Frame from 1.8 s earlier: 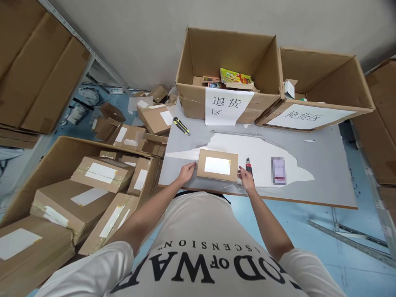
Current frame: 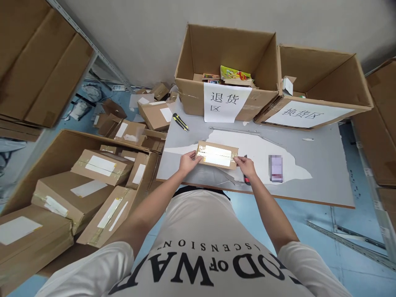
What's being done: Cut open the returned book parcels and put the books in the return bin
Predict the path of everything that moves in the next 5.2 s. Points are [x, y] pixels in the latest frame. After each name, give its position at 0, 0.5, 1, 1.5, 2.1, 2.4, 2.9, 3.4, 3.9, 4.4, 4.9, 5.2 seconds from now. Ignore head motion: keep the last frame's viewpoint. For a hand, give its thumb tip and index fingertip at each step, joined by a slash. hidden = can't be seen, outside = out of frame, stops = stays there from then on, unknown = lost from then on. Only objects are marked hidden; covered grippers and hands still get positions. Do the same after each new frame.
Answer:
red and black utility knife: [246, 175] [245, 167] [252, 148] [210, 153] [210, 152] [213, 152] [245, 157] [257, 162] [247, 168] [247, 169] [249, 185] [260, 188]
left hand: [202, 158]/[196, 150] [203, 163]/[209, 159] [207, 173]/[212, 161] [207, 177]/[212, 161] [208, 177]/[212, 160] [208, 179]/[212, 161] [209, 178]/[212, 160] [209, 177]/[212, 161] [215, 171]/[216, 145] [216, 169]/[215, 145] [217, 166]/[216, 144] [217, 165]/[215, 142]
right hand: [235, 158]/[235, 158] [241, 174]/[246, 171] [252, 156]/[254, 148] [215, 158]/[207, 150] [218, 156]/[207, 150] [221, 157]/[210, 151] [252, 162]/[239, 156] [266, 170]/[258, 160] [248, 173]/[248, 164] [249, 174]/[249, 165] [248, 188]/[244, 180] [261, 190]/[259, 182]

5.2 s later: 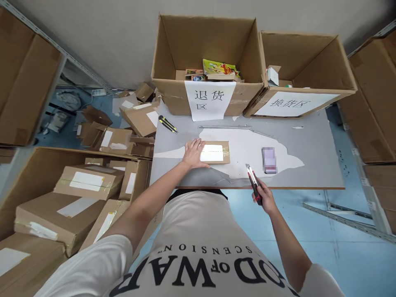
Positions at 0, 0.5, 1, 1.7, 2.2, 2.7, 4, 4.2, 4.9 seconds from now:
red and black utility knife: [254, 184] [234, 167] [231, 141] [227, 138] [224, 174] [234, 157] [237, 166] [237, 167] [240, 179]
left hand: [210, 166]/[206, 142] [191, 144]/[192, 143] [192, 161]/[192, 158] [196, 168]/[191, 157] [204, 134]/[206, 128] [189, 139]/[190, 137] [206, 170]/[201, 146] stops
right hand: [256, 186]/[254, 178] [236, 166]/[234, 165] [232, 140]/[232, 139] [227, 140]/[226, 137] [226, 179]/[227, 174] [235, 158]/[236, 157] [238, 170]/[237, 165] [239, 171]/[237, 166] [244, 183]/[239, 177]

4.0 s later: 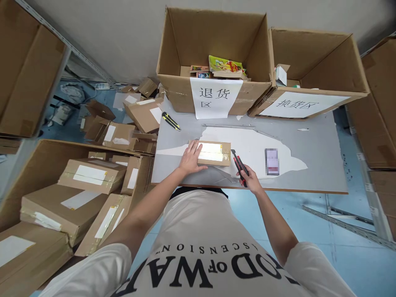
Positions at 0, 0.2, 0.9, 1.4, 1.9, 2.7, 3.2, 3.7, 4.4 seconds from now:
red and black utility knife: [240, 167] [240, 167] [243, 179] [244, 161] [242, 161] stops
left hand: [209, 169]/[204, 145] [210, 168]/[204, 145] [209, 169]/[203, 145] [205, 164]/[206, 153] [206, 176]/[207, 161] [206, 184]/[207, 162] [206, 184]/[207, 162] [207, 185]/[207, 162] [192, 167]/[191, 143]
right hand: [241, 170]/[239, 165] [241, 172]/[240, 166] [246, 183]/[241, 177] [244, 171]/[248, 163] [242, 166]/[248, 158] [213, 149]/[214, 147] [203, 150]/[199, 144] [201, 137]/[209, 136] [208, 164]/[208, 151]

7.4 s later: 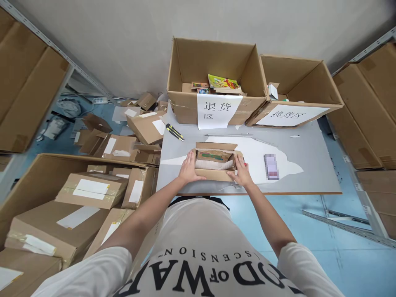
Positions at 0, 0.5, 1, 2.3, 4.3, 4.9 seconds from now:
small taped cardboard parcel: [215, 162] [214, 163] [214, 163] [214, 169] [217, 182] [217, 182]
orange book with green title panel: [214, 157] [214, 157] [207, 164] [215, 151] [199, 139] [220, 143]
white wrapping sheet: [212, 165] [212, 165] [208, 157] [207, 133] [163, 138] [161, 174]
left hand: [205, 179]/[194, 152] [205, 180]/[194, 153] [205, 181]/[194, 154] [205, 176]/[191, 152] [168, 134]/[174, 141] [202, 157]/[199, 143]
right hand: [228, 173]/[236, 155] [221, 167]/[217, 150] [219, 169]/[216, 151] [227, 148]/[223, 148] [212, 152]/[210, 146] [230, 157]/[228, 150]

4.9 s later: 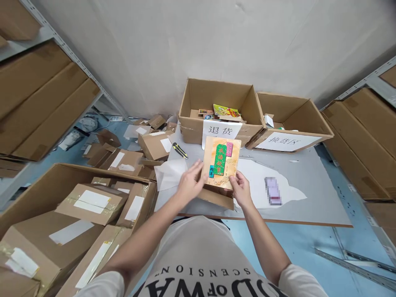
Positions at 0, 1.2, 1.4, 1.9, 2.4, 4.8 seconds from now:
small taped cardboard parcel: [217, 196] [217, 196] [217, 196] [217, 196] [217, 196] [145, 139]
orange book with green title panel: [221, 163] [221, 167] [224, 165] [215, 157] [213, 162] [230, 118]
left hand: [205, 174]/[203, 162] [208, 169]/[210, 162] [208, 168]/[206, 159] [215, 175]/[216, 172] [204, 168]/[208, 165] [80, 157]/[104, 149]
right hand: [230, 176]/[229, 169] [236, 181]/[232, 173] [239, 181]/[237, 172] [211, 195]/[211, 180] [231, 179]/[226, 171] [153, 155]/[158, 140]

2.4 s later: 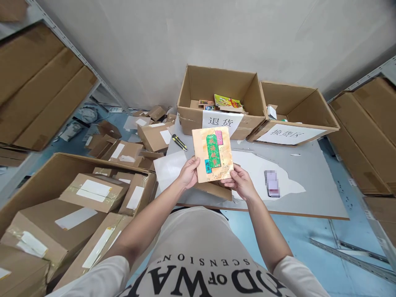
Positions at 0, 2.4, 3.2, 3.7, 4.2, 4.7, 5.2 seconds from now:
small taped cardboard parcel: [215, 190] [146, 130] [150, 138] stops
orange book with green title panel: [213, 154] [232, 109] stops
taped cardboard parcel with white label: [93, 193] [93, 193] [103, 194] [108, 193] [99, 193] [150, 167] [202, 173]
left hand: [202, 159]/[206, 157] [78, 147]/[102, 140] unknown
right hand: [230, 171]/[225, 163] [152, 146]/[157, 131] [126, 188]/[115, 194] [123, 187]/[118, 191] [115, 179]/[102, 185] [179, 153]/[161, 164] [230, 162]/[217, 171]

